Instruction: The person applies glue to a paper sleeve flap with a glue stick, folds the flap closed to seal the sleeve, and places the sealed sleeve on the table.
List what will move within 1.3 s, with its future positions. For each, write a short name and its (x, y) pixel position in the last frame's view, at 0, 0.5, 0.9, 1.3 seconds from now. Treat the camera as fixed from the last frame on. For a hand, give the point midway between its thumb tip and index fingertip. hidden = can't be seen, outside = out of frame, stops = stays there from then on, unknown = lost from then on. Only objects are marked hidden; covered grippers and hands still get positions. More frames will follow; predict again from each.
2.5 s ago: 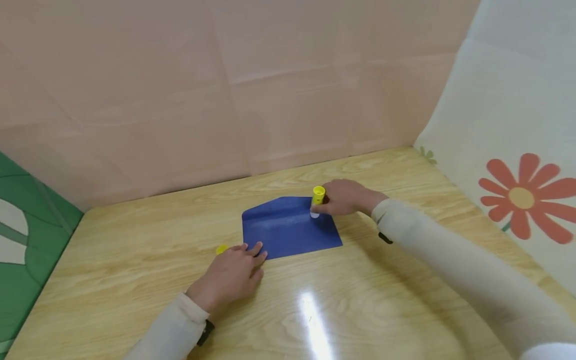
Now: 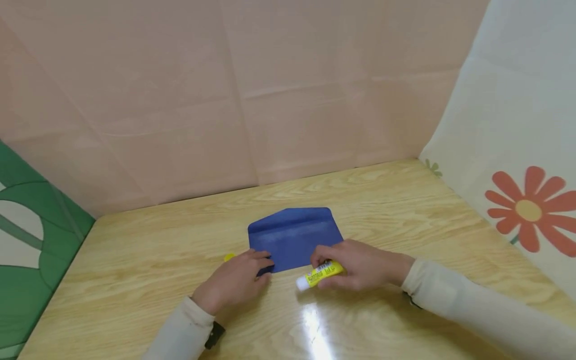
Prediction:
left hand: (282, 270) (280, 239) stops

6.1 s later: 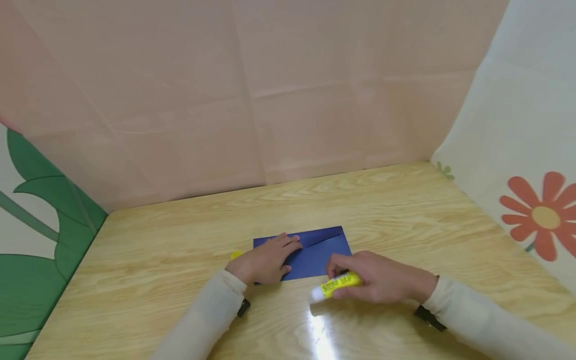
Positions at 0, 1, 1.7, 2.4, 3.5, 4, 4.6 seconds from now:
yellow glue stick: (337, 286) (338, 286) (336, 288) (339, 290) (346, 297) (350, 302) (350, 304)
left hand: (309, 256) (312, 257) (314, 251) (332, 249) (343, 247) (286, 252) (289, 266)
right hand: (343, 289) (344, 290) (343, 290) (344, 292) (351, 300) (356, 305) (357, 308)

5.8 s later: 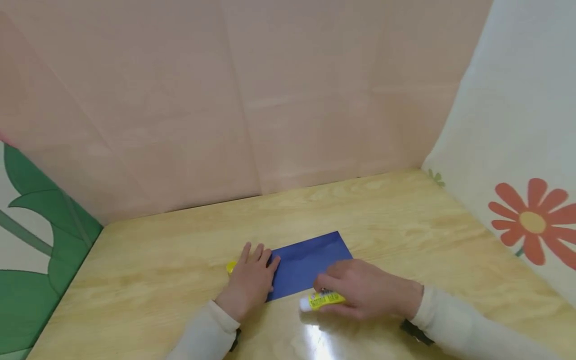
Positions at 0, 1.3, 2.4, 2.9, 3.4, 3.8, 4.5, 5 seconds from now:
yellow glue stick: (324, 300) (321, 314) (322, 314) (322, 318) (323, 321) (327, 320) (339, 322) (343, 323)
left hand: (287, 273) (290, 273) (300, 272) (301, 269) (307, 270) (320, 266) (330, 263) (339, 260)
right hand: (330, 303) (328, 317) (328, 319) (327, 322) (329, 325) (333, 326) (344, 327) (349, 327)

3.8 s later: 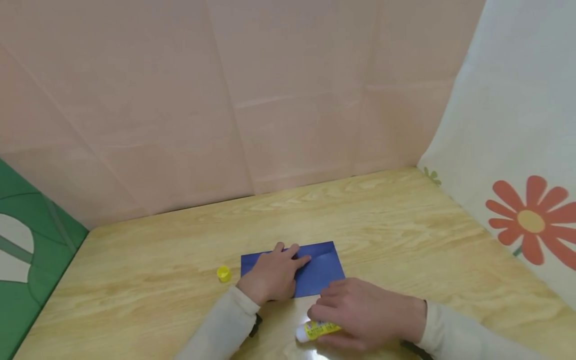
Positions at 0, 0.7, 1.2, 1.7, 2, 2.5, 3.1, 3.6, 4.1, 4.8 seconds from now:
blue paper envelope: (292, 271) (291, 272) (291, 272) (293, 272) (294, 273) (285, 279) (286, 277) (292, 265) (282, 240) (279, 239)
yellow glue stick: (320, 328) (332, 330) (337, 331) (337, 333) (338, 334) (340, 334) (339, 338) (340, 335) (340, 336) (309, 287)
left hand: (314, 270) (324, 266) (334, 262) (333, 263) (339, 261) (305, 279) (288, 276) (293, 270) (298, 268) (317, 289)
right hand: (327, 335) (338, 335) (343, 335) (345, 338) (345, 338) (347, 339) (346, 341) (346, 339) (346, 338) (315, 290)

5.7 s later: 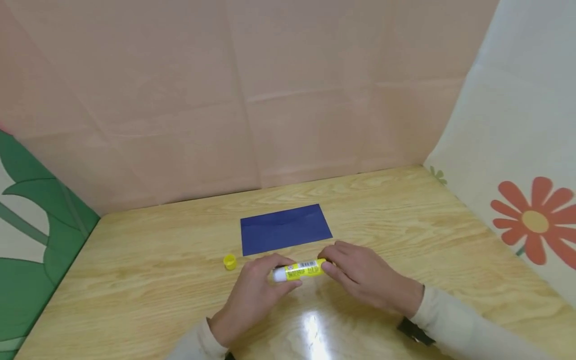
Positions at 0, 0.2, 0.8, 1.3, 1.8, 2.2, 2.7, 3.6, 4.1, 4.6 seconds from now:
yellow glue stick: (300, 270) (301, 272) (301, 270) (302, 271) (305, 276) (304, 273) (303, 272) (305, 276) (306, 276) (310, 279)
right hand: (332, 266) (331, 267) (331, 267) (339, 264) (338, 269) (333, 267) (333, 273) (343, 275) (324, 277) (319, 281)

